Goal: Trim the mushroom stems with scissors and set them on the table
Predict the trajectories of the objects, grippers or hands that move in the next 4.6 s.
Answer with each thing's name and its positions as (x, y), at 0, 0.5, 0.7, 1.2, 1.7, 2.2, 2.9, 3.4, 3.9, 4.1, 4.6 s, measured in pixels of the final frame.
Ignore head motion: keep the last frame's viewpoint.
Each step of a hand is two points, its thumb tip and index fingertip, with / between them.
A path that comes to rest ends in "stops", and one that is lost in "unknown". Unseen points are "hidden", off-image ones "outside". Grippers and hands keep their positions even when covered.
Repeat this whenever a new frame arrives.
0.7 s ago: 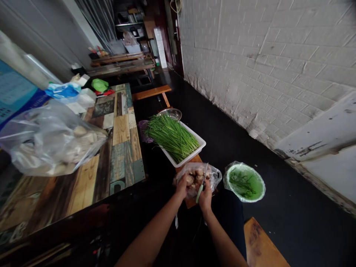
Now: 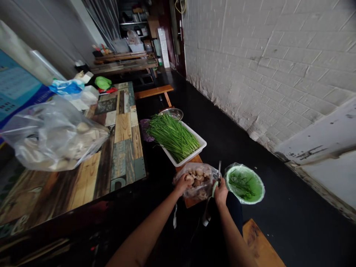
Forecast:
small clear plastic bag of brown mushrooms: (197, 181) (198, 184) (196, 181) (196, 187) (184, 209) (188, 191) (193, 187) (194, 188) (191, 187) (193, 190) (193, 190)
scissors with pale green handles: (217, 179) (220, 179) (220, 178) (221, 185) (225, 183) (230, 181) (219, 184) (222, 186) (197, 191) (201, 196) (197, 205)
brown shiitake mushroom: (189, 179) (182, 184) (178, 177) (179, 194) (156, 190) (153, 184) (126, 178) (112, 174) stops
brown shiitake mushroom: hidden hidden hidden hidden hidden hidden hidden hidden hidden (190, 196) (187, 188)
left hand: (194, 180)/(191, 176) (185, 186)/(184, 181) (182, 178)/(181, 176) (183, 197)/(180, 193) (153, 198)/(158, 191) (148, 192)/(156, 185) (120, 171)/(121, 166) unknown
right hand: (216, 180)/(217, 178) (215, 180)/(217, 180) (214, 178)/(218, 179) (213, 188)/(218, 185) unknown

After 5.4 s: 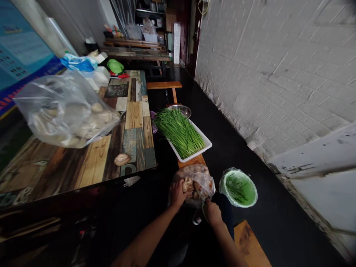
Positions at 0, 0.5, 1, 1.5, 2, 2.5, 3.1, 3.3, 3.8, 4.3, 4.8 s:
small clear plastic bag of brown mushrooms: (194, 186) (198, 182) (201, 174) (196, 174) stops
scissors with pale green handles: (204, 202) (215, 184) (216, 174) (203, 196) (200, 195) (203, 191) (203, 190) (202, 189) (213, 185) (207, 183) (206, 179)
brown shiitake mushroom: (187, 185) (183, 178) (192, 175) (188, 180) (190, 180) (190, 176) stops
left hand: (186, 191)/(185, 180) (186, 183)/(183, 174) (197, 180)/(193, 170) (189, 186)/(187, 174) (190, 186)/(189, 174) (190, 182)/(190, 171) (189, 181)/(189, 170) (190, 181)/(190, 170) (188, 176)/(189, 169) (189, 174)/(191, 171) (187, 171)/(189, 172)
right hand: (206, 205)/(206, 203) (216, 181)/(217, 181) (217, 173)/(217, 171) (203, 204)/(204, 195) (201, 205)/(202, 198) (208, 198)/(206, 192) (210, 193)/(207, 190) (209, 193)/(206, 189) (217, 190)/(213, 186) (214, 185)/(210, 181) (214, 182)/(209, 179)

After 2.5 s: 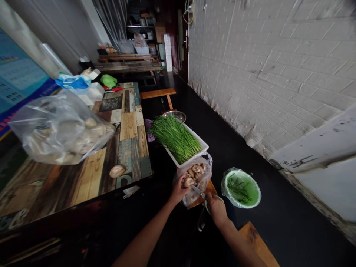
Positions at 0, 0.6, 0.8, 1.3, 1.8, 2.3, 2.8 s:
scissors with pale green handles: (202, 195) (202, 194) (201, 193) (211, 189) (205, 187) (204, 183) (201, 190)
left hand: (189, 188)/(188, 176) (188, 186)/(187, 175) (188, 186)/(188, 175) (186, 181)/(187, 174) stops
right hand: (208, 202)/(206, 196) (209, 196)/(207, 194) (209, 196)/(205, 193) (216, 194)/(212, 189) (212, 188)/(208, 184) (211, 185)/(207, 182) (208, 190)/(205, 190)

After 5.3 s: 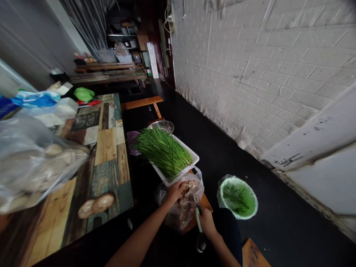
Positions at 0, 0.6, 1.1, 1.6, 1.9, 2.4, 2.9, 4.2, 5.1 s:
scissors with pale green handles: (196, 209) (187, 214) (189, 211) (187, 220) (188, 219) (193, 206) (192, 204) (184, 195) (187, 194)
brown shiitake mushroom: hidden (174, 197) (174, 197) (175, 197) (175, 197) (175, 197) (175, 197) (173, 198) (167, 194)
right hand: (194, 210)/(194, 204) (190, 223)/(190, 211) (193, 219)/(193, 207) (187, 221)/(186, 206) (189, 220)/(187, 209) (197, 209)/(196, 204) (197, 205)/(195, 204) (178, 193)/(181, 192) (184, 196)/(188, 186)

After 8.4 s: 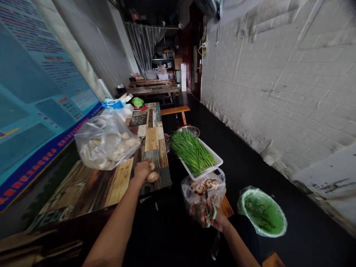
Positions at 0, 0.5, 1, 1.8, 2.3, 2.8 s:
scissors with pale green handles: (209, 208) (210, 211) (212, 213) (215, 207) stops
left hand: (149, 165)/(150, 160) (206, 186)/(206, 186) (203, 188)/(203, 188) (201, 197)/(203, 186) (203, 194)/(202, 185) unknown

